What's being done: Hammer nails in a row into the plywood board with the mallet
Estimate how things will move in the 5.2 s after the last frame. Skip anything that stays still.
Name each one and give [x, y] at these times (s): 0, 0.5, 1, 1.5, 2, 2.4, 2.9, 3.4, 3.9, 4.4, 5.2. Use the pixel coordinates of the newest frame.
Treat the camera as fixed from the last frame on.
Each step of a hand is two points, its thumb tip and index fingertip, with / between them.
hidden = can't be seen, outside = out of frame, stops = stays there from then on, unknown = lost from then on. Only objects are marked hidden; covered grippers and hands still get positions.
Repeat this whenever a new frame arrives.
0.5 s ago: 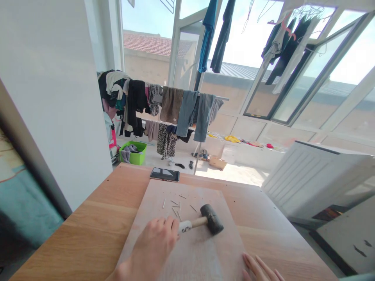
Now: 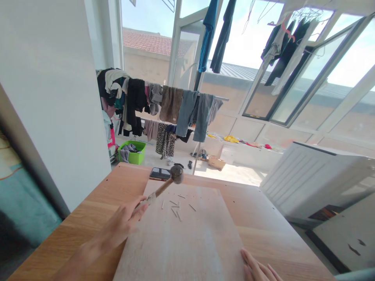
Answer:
rubber mallet with wooden handle: [159, 191] [142, 195] [142, 196] [141, 197] [141, 196] [141, 196] [141, 196] [140, 193] [143, 199] [143, 199] [140, 194]
small metal nail: [182, 196] [182, 196] [182, 196] [181, 198] [170, 190] [163, 190] [163, 191] [164, 191] [172, 186] [169, 188] [163, 193]
left hand: [146, 204]/[148, 206] [130, 206]/[132, 209] [130, 210]/[133, 207] [131, 211]/[132, 210] [131, 211]/[132, 211] [131, 211]/[132, 211] [131, 211]/[132, 211] [131, 208]/[132, 204] [130, 215]/[133, 206] [129, 213]/[132, 205] [130, 209]/[132, 202]

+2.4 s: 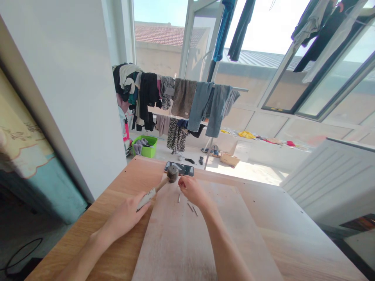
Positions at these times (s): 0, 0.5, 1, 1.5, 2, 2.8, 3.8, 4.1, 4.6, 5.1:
small metal nail: [179, 184] [179, 185] [180, 185] [188, 180] [185, 183] [179, 187] [180, 186] [178, 186] hidden hidden
left hand: [149, 202]/[149, 202] [149, 202]/[149, 202] [149, 199]/[149, 195] [149, 206]/[151, 197] [148, 204]/[150, 197] [149, 200]/[150, 194] [149, 203]/[149, 198] stops
right hand: [183, 185]/[178, 187] [182, 185]/[177, 185] [183, 185]/[181, 182] [190, 181]/[189, 179] [189, 188]/[188, 184] [174, 186]/[175, 180] [177, 184]/[178, 179] [180, 187]/[182, 179] stops

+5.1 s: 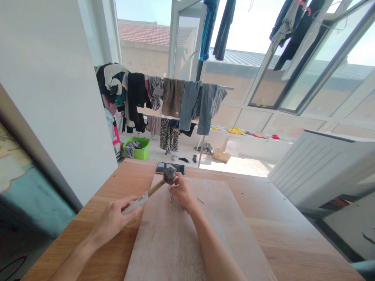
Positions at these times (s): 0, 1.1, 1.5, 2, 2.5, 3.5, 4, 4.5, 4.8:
small metal nail: [171, 197] [172, 186] [177, 187] stops
small metal nail: hidden hidden hidden hidden hidden [182, 196] [179, 193] [183, 186] [182, 188]
left hand: [141, 206]/[142, 201] [140, 201]/[139, 198] [141, 202]/[142, 200] [143, 203]/[145, 200] [148, 208]/[150, 201] [146, 201]/[145, 197] stops
right hand: [173, 189]/[172, 179] [176, 188]/[171, 186] [173, 183]/[173, 177] [177, 186]/[175, 185] [178, 187]/[176, 180] [181, 188]/[182, 182] [184, 194]/[179, 190] [185, 187]/[181, 186] [184, 188]/[181, 186]

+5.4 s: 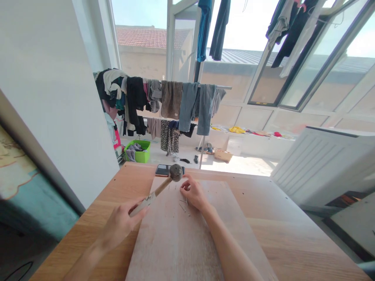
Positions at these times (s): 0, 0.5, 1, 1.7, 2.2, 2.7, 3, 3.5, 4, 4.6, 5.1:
rubber mallet with wooden handle: [158, 192] [167, 191] [167, 192] [139, 181] [136, 182] [149, 183] [149, 185] [154, 184] [159, 187] [169, 190] [171, 194]
small metal nail: hidden hidden hidden [183, 201] [185, 200] [188, 188] [188, 187] [187, 188] stops
left hand: [149, 208]/[151, 201] [159, 205]/[160, 202] [158, 206]/[158, 203] [144, 194]/[140, 206] [144, 196]/[144, 199] [152, 200]/[147, 208] [151, 203]/[149, 205] [153, 203]/[151, 210] [157, 204]/[155, 207] [160, 203]/[159, 200] [162, 207]/[162, 207]
right hand: [183, 189]/[181, 179] [183, 189]/[182, 182] [184, 191]/[181, 180] [182, 194]/[182, 189] [183, 194]/[184, 189] [185, 185]/[185, 179] [185, 185]/[185, 180] [184, 187]/[184, 183] [187, 189]/[185, 180] stops

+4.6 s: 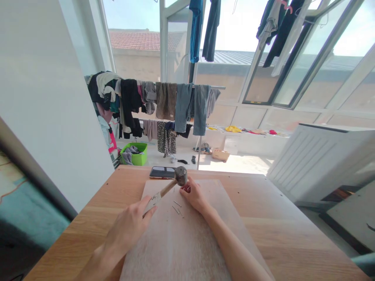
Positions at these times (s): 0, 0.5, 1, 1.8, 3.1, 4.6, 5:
small metal nail: hidden hidden [196, 204] [190, 189] stops
left hand: [153, 207]/[153, 203] [155, 211]/[156, 211] [153, 207]/[153, 208] [153, 206]/[154, 207] [159, 209]/[160, 210] [160, 207]/[161, 203] [157, 205]/[158, 200]
right hand: [182, 191]/[181, 182] [182, 191]/[181, 182] [194, 193]/[192, 184] [194, 192]/[190, 190] [190, 191]/[187, 183] [193, 189]/[192, 185] [185, 207]/[180, 205]

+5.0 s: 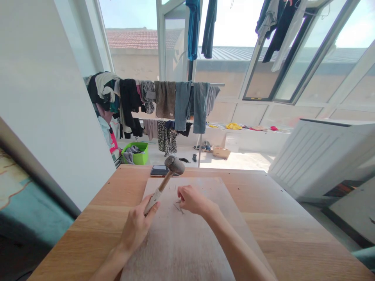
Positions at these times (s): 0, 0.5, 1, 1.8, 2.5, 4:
rubber mallet with wooden handle: [162, 186] [163, 187] [164, 188] [166, 189] [179, 191] [170, 184]
small metal nail: [179, 201] [200, 185] [198, 183] [195, 187] stops
small metal nail: [182, 211] [182, 211] [182, 211] [182, 211] [182, 211] [201, 182]
left hand: [157, 202]/[158, 197] [158, 203]/[159, 199] [158, 203]/[159, 199] [160, 204]/[161, 199] [172, 204]/[173, 201] [166, 199]/[166, 196]
right hand: [186, 204]/[181, 202] [204, 189]/[200, 186] [204, 188]/[196, 185] [197, 188]/[194, 180] [198, 189]/[195, 182] [206, 188]/[202, 187]

